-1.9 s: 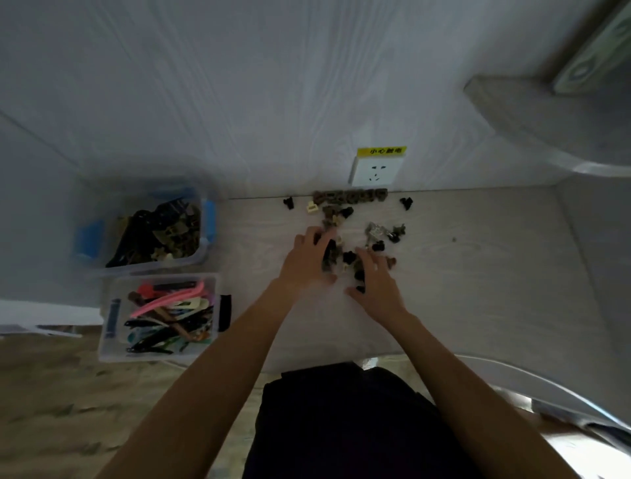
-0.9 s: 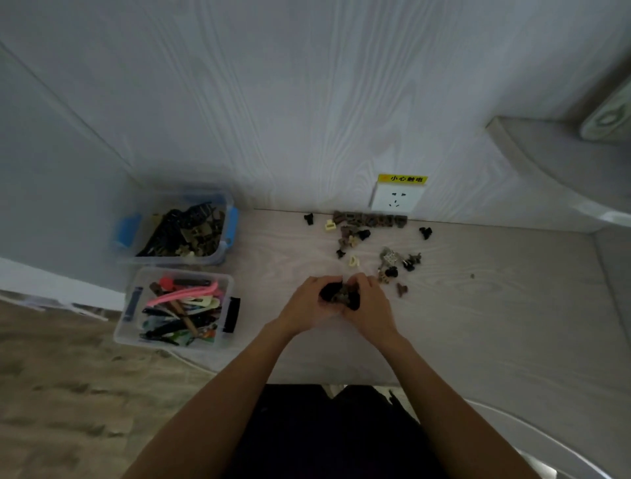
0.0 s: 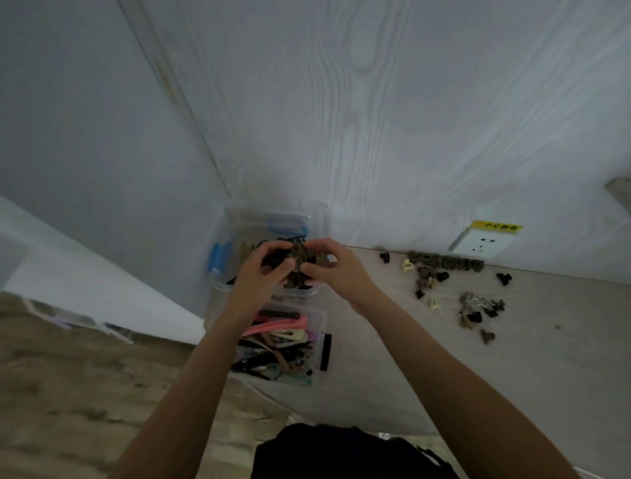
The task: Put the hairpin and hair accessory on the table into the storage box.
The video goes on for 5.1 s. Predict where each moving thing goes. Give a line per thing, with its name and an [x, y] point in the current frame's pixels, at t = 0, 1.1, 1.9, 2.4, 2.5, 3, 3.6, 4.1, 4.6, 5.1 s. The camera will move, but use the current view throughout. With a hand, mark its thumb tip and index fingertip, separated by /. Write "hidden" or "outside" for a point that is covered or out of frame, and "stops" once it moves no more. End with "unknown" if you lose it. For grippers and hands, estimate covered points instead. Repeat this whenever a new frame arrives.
bunch of black, brown and cream claw clips: hidden hidden hidden [420, 300] [417, 299] [415, 305] [420, 309] [423, 302] [298, 262] [288, 268]
silver butterfly hair clip: [471, 302] [471, 302] [464, 302] [473, 274] [467, 281] stops
left hand: [293, 259]/[292, 247] [362, 275]/[365, 259] [418, 309]/[419, 291] [407, 319]/[387, 250] [402, 311]/[385, 246] [414, 339]/[405, 280] [417, 318]/[415, 292] [420, 314]/[423, 288] [294, 276]/[293, 250] [280, 265]/[282, 256]
right hand: [300, 267]/[303, 247] [422, 309]/[416, 297] [454, 340]/[466, 320] [414, 313]/[437, 261] [412, 313]/[430, 264] [419, 321]/[427, 293] [424, 324]/[431, 295] [425, 313]/[433, 293] [306, 266]/[310, 249] [312, 256]/[301, 241]

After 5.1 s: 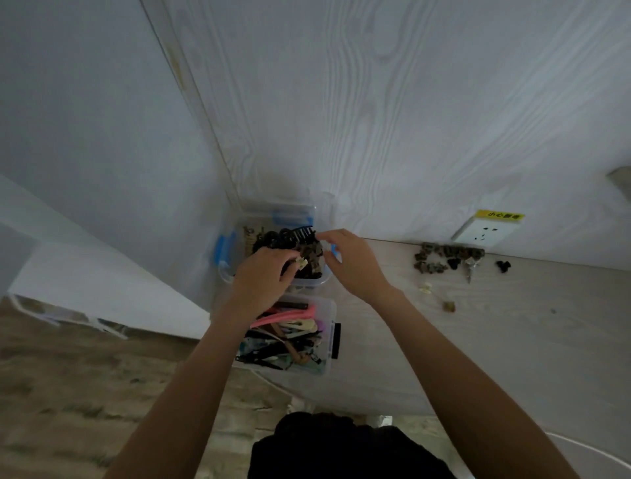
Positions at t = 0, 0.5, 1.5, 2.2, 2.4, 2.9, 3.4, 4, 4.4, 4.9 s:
bunch of brown claw clips: [430, 259] [430, 259] [431, 287] [434, 304] [436, 304] [429, 321] [329, 256] [249, 239] hidden hidden
left hand: [297, 260]/[298, 250] [418, 285]/[416, 253] [444, 312]/[431, 274] [439, 318]/[438, 292] [440, 313]/[438, 295] [430, 327]/[426, 315] [322, 257]/[318, 241] [246, 254]/[242, 236] [281, 241]/[284, 230] [429, 292]/[438, 255]
right hand: [330, 250]/[318, 236] [459, 315]/[462, 293] [488, 310]/[489, 298] [433, 318]/[446, 297] [437, 315]/[443, 300] [429, 330]/[432, 321] [338, 258]/[336, 251] [254, 232]/[250, 224] [322, 235]/[311, 230] [474, 307]/[484, 280]

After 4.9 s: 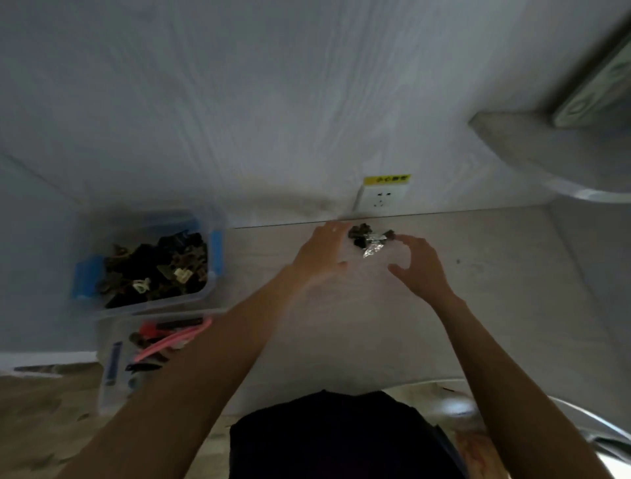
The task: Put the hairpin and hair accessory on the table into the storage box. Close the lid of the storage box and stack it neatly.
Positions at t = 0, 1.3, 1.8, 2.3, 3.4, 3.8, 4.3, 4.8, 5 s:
small bunch of dark claw clips: [360, 235] [323, 255] [134, 284] hidden hidden hidden hidden hidden hidden
silver butterfly hair clip: [375, 245] [359, 268] [198, 256] [155, 233] stops
clear storage box with blue latches: [153, 270] [153, 270] [153, 270] [153, 270] [153, 270] [153, 270] [171, 268] [186, 262] [180, 273]
clear lid with blue handle: [163, 223] [163, 223] [163, 223] [163, 223] [163, 223] [163, 223] [176, 219] [162, 212] [171, 242]
left hand: [345, 265]/[349, 224] [336, 261]/[331, 243] [149, 286]/[139, 267] [125, 279]/[121, 262] [164, 268]/[148, 242] [163, 263]/[156, 240] [167, 300]/[135, 253] [179, 288]/[119, 237] [166, 284]/[111, 247]
right hand: [390, 269]/[396, 240] [361, 273]/[371, 263] [199, 261]/[214, 247] [140, 232]/[144, 220] [203, 241]/[203, 239] [198, 246]/[199, 242] [209, 213]/[202, 188] [194, 201]/[195, 189] [213, 270]/[207, 251]

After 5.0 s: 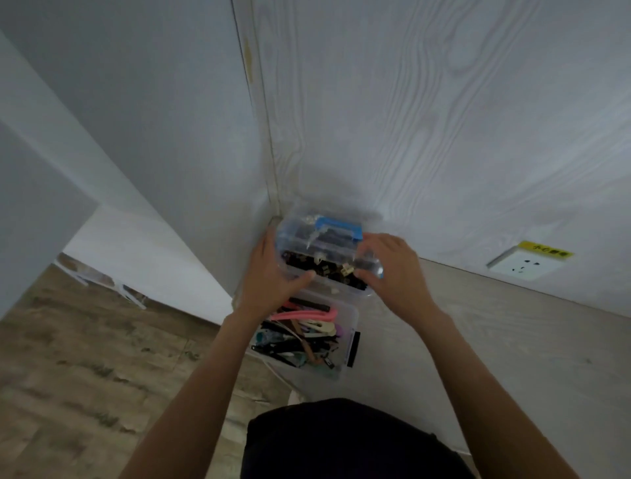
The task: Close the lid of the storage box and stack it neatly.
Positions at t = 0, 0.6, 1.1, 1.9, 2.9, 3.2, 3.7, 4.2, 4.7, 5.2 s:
clear storage box with blue latches: [323, 263] [332, 263] [334, 265] [329, 257] [345, 301] stops
clear lid with blue handle: [330, 235] [335, 250] [336, 250] [330, 243] [355, 307] stops
clear hairpin box with black latches: [300, 333] [300, 333] [300, 333] [300, 333] [387, 354] [396, 362] [359, 361] [377, 384] stops
clear lid with white sticker: hidden hidden hidden hidden [289, 327] [294, 324] [321, 321] [379, 378] stops
left hand: [317, 267]/[282, 222] [294, 250]/[285, 230] [297, 254]/[286, 237] [292, 240]/[285, 223] [284, 343]/[253, 316] [278, 334]/[257, 319] [285, 326]/[271, 307] [333, 365]/[320, 349] [333, 365]/[319, 350] [325, 367]/[326, 346]
right hand: [355, 271]/[358, 254] [375, 268]/[384, 252] [377, 271]/[397, 262] [366, 273]/[387, 253] [425, 384]/[442, 353] [435, 393]/[453, 360] [414, 357]/[403, 348] [423, 396]/[437, 367] [421, 394]/[435, 395] [420, 406]/[432, 395]

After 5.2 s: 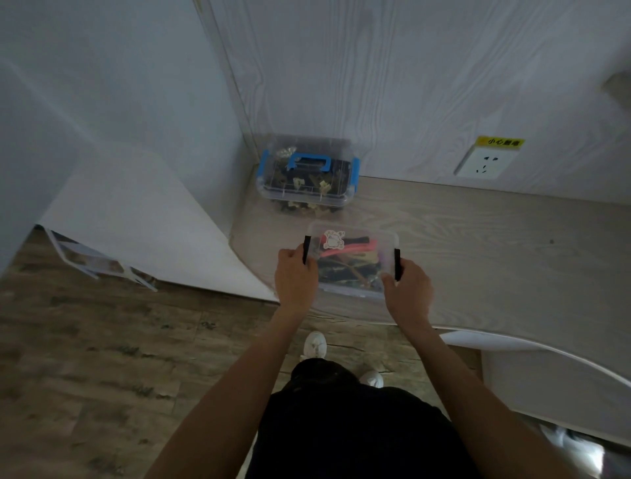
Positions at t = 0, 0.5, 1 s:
clear hairpin box with black latches: [351, 265] [347, 225] [306, 155]
clear lid with white sticker: [351, 257] [347, 209] [306, 138]
left hand: [306, 255]/[306, 244] [289, 209]/[291, 199] [270, 158]/[260, 141]
right hand: [386, 270]/[396, 263] [396, 217]/[401, 207] [340, 163]/[356, 142]

